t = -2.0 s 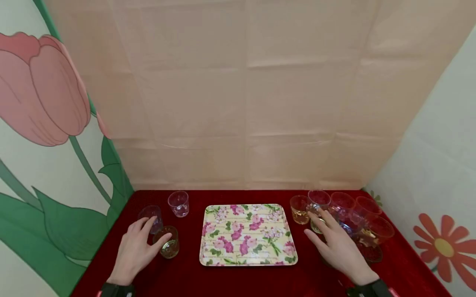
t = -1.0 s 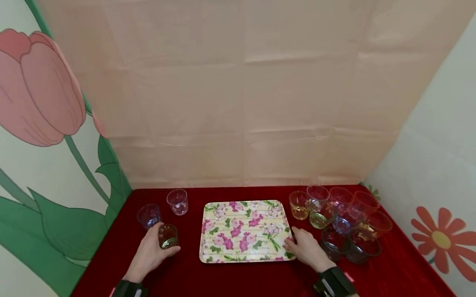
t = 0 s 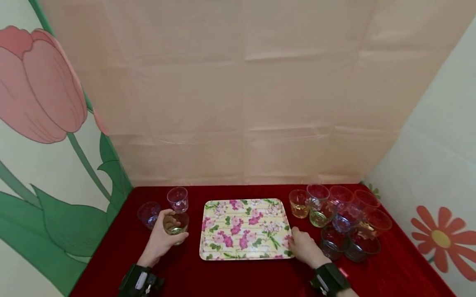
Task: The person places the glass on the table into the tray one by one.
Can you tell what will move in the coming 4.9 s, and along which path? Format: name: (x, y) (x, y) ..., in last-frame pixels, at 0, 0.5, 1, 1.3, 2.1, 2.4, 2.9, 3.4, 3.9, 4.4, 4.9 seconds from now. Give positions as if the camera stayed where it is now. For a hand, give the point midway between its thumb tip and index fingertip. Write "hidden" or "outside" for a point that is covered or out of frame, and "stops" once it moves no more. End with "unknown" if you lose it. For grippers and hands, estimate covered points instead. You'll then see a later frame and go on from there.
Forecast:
green translucent glass: (176, 225) (192, 213) (198, 207) (200, 207) (209, 201) (211, 201) stops
left hand: (193, 221) (210, 210) (216, 205) (218, 205) (224, 199) (225, 199) (227, 200) (226, 201) (226, 197) (223, 196) (209, 192)

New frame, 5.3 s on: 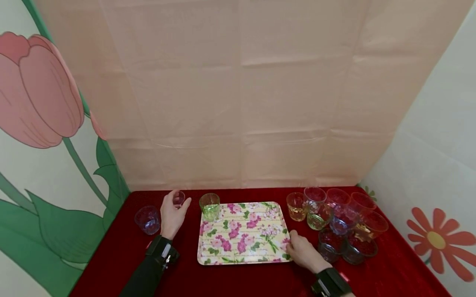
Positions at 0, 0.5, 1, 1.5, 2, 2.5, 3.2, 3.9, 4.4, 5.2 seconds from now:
clear pale pink glass: (177, 201) (177, 201) (177, 202) (177, 201) (180, 203) (183, 206) (187, 210) (197, 215) (205, 221) (207, 223)
left hand: (196, 194) (191, 196) (187, 197) (186, 199) (193, 200) (197, 205) (203, 207) (215, 214) (222, 220) (224, 222)

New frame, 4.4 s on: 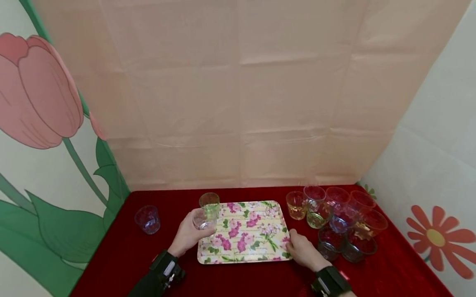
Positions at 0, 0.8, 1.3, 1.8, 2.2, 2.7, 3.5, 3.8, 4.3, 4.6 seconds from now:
left hand: (222, 219) (224, 222) (223, 221) (223, 221) (221, 220) (208, 210) (185, 206) (173, 206) (163, 208) (159, 211)

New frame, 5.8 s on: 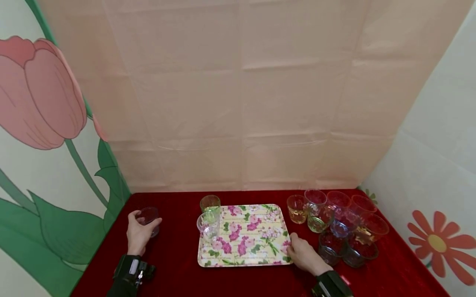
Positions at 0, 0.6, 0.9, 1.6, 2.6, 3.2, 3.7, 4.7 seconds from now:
blue translucent glass: (149, 220) (157, 219) (161, 219) (175, 226) (191, 239) (202, 244) (206, 246) (208, 246)
left hand: (161, 214) (172, 213) (177, 214) (193, 221) (212, 238) (220, 244) (224, 247) (207, 230)

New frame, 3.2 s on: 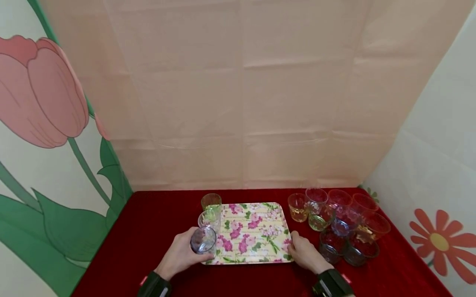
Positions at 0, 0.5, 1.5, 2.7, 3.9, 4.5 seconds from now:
left hand: (221, 242) (224, 245) (208, 228) (212, 240) stops
right hand: (302, 244) (302, 244) (302, 243) (304, 238) (338, 233) (338, 240)

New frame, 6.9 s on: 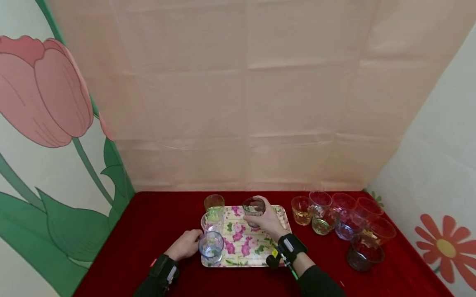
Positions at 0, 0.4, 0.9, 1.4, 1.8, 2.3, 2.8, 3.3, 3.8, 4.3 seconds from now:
smoky gray glass: (254, 210) (243, 207) (239, 206) (237, 206) stops
right hand: (261, 206) (251, 204) (247, 204) (246, 204) (244, 204) (244, 207) (246, 208) (254, 209) (269, 208) (297, 217)

